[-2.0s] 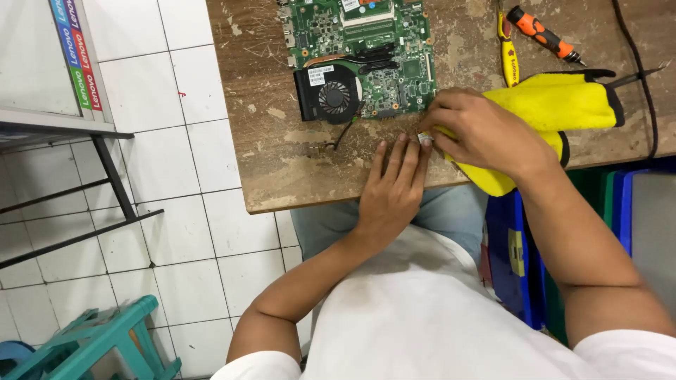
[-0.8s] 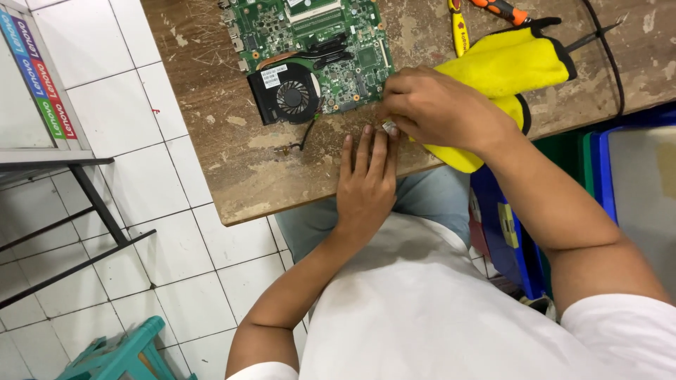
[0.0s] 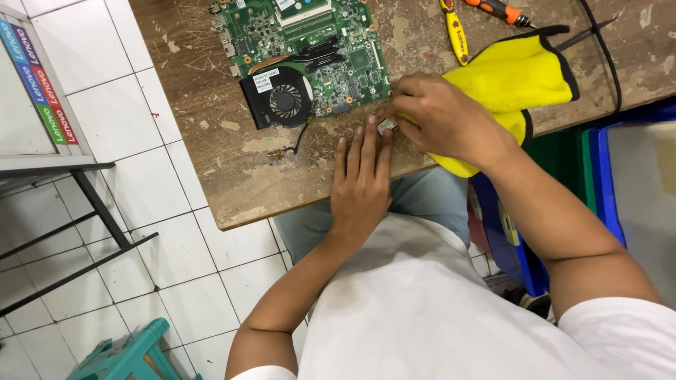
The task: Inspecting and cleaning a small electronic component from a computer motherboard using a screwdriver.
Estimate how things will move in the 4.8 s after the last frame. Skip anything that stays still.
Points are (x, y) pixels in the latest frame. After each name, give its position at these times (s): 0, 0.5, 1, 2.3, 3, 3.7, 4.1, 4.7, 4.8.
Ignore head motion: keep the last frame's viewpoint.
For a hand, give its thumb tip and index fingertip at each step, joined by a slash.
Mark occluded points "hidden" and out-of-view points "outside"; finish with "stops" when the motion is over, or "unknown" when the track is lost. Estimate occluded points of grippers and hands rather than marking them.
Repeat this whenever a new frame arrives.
yellow cloth with black trim: (504, 90) (513, 95) (506, 93) (505, 94) (499, 97) (494, 100) (496, 102) stops
left hand: (376, 161)/(389, 128) (395, 169)/(391, 133) (395, 165)/(394, 135) (392, 161)/(388, 128) (385, 158)/(389, 128) stops
right hand: (398, 118)/(397, 115) (405, 119)/(402, 118) (397, 126)/(397, 122) (400, 133)/(397, 123) (394, 127)/(394, 125) (393, 122)/(393, 125) (396, 123)/(398, 125) (397, 121)/(401, 127) (400, 131)/(403, 139)

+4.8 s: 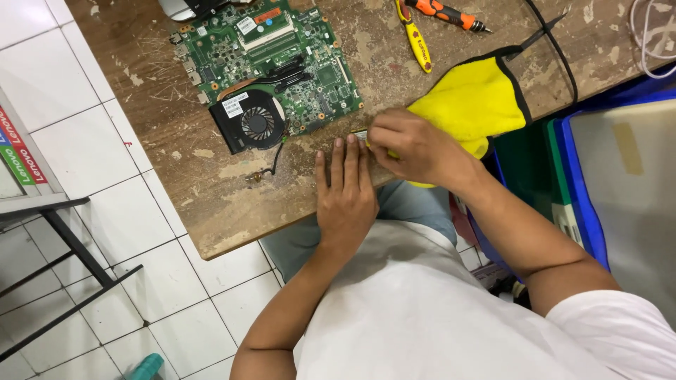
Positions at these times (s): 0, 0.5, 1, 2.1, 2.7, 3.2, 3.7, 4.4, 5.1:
yellow cloth with black trim: (466, 108) (469, 108) (463, 106) (456, 97) (451, 95) (453, 98) (457, 92) (459, 92) (464, 97)
right hand: (376, 142)/(379, 149) (375, 134)/(374, 138) (366, 121)/(375, 127) (367, 133)/(373, 137) (360, 135)/(370, 139) (366, 134)/(371, 143) (361, 131)/(381, 133) (360, 121)/(389, 122) (371, 118)/(387, 121)

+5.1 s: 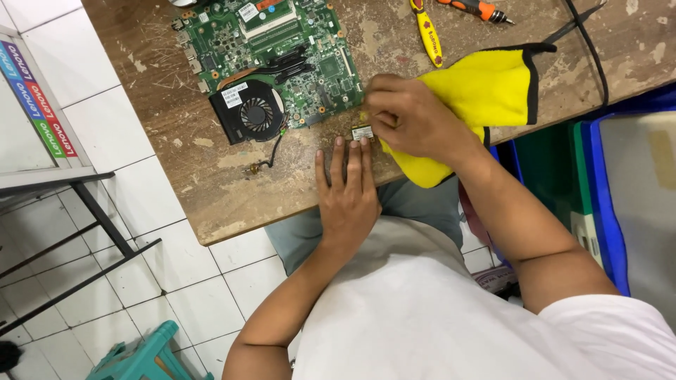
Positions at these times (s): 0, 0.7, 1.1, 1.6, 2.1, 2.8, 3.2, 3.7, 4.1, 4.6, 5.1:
left hand: (358, 176)/(366, 140) (357, 175)/(367, 140) (357, 175)/(367, 139) (358, 174)/(368, 139) (359, 176)/(368, 138) (373, 170)/(370, 135) (372, 170)/(369, 135) (367, 170)/(369, 135) stops
right hand: (373, 117)/(389, 121) (370, 115)/(394, 122) (361, 108)/(389, 119) (358, 122)/(395, 124) (366, 127)/(400, 130) (369, 126)/(405, 128) (368, 123)/(398, 125) (363, 119)/(387, 124) (369, 128)/(397, 133) (375, 126)/(400, 129) (372, 118)/(397, 127)

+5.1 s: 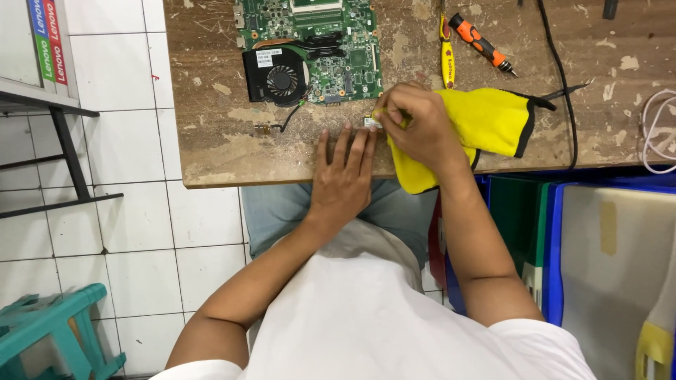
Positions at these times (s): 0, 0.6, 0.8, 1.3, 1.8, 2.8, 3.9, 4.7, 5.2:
left hand: (361, 163)/(374, 129) (360, 165)/(375, 130) (361, 163)/(375, 131) (362, 165)/(376, 130) (363, 166)/(375, 130) (369, 142)/(370, 111) (374, 147)/(358, 126) (374, 144)/(372, 133) (372, 142)/(371, 133)
right hand: (380, 117)/(401, 128) (378, 110)/(402, 126) (374, 120)/(400, 129) (379, 114)/(402, 123) (381, 107)/(404, 121) (388, 101)/(417, 121) (377, 119)/(407, 134) (378, 115)/(401, 126) (371, 118)/(399, 127)

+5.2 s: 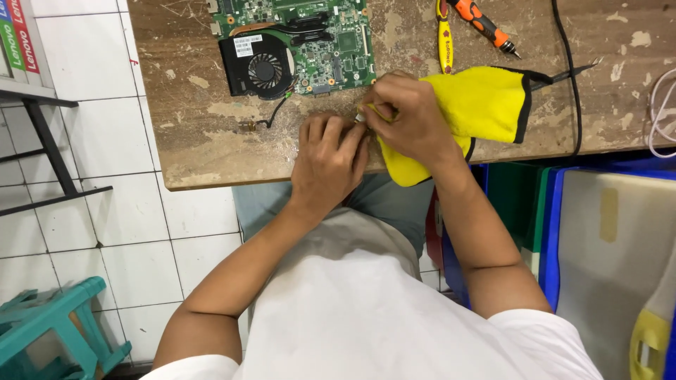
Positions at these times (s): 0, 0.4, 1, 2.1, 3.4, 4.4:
yellow cloth with black trim: (468, 111) (472, 113) (476, 125) (478, 130) (465, 121) (469, 113)
left hand: (364, 136)/(363, 125) (365, 135)/(362, 126) (367, 135)/(363, 129) (353, 116)/(352, 112) (354, 140)/(340, 128) (356, 139)/(341, 129)
right hand: (363, 109)/(393, 119) (378, 116)/(407, 128) (390, 96)/(414, 116) (384, 96)/(414, 122) (365, 109)/(396, 127) (370, 136)/(401, 144)

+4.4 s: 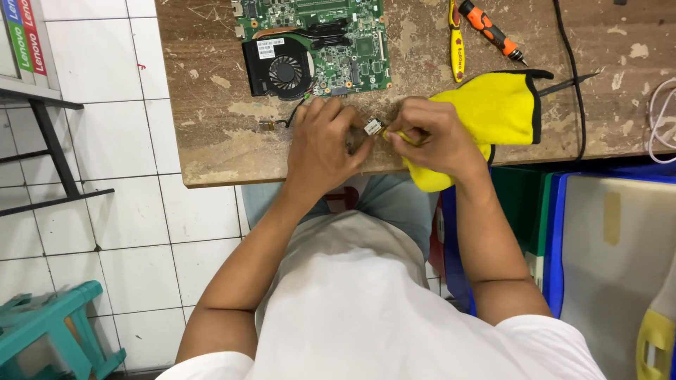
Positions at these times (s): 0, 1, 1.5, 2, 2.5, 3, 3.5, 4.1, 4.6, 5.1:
yellow cloth with black trim: (484, 114) (479, 121) (478, 120) (479, 122) (480, 126) (485, 128) (489, 127) (588, 97) hidden hidden
left hand: (372, 139)/(359, 129) (371, 140)/(369, 129) (368, 136)/(363, 121) (371, 133)/(373, 106) (370, 136)/(368, 96) (370, 136)/(372, 105) (378, 142)/(373, 122) (374, 136)/(371, 131) (369, 131)/(372, 124) (361, 122)/(369, 117)
right hand: (387, 136)/(417, 143) (386, 112)/(411, 128) (382, 126)/(412, 141) (389, 115)/(408, 130) (386, 110)/(408, 127) (393, 118)/(418, 131) (391, 125)/(415, 133) (479, 49)/(491, 55) unknown

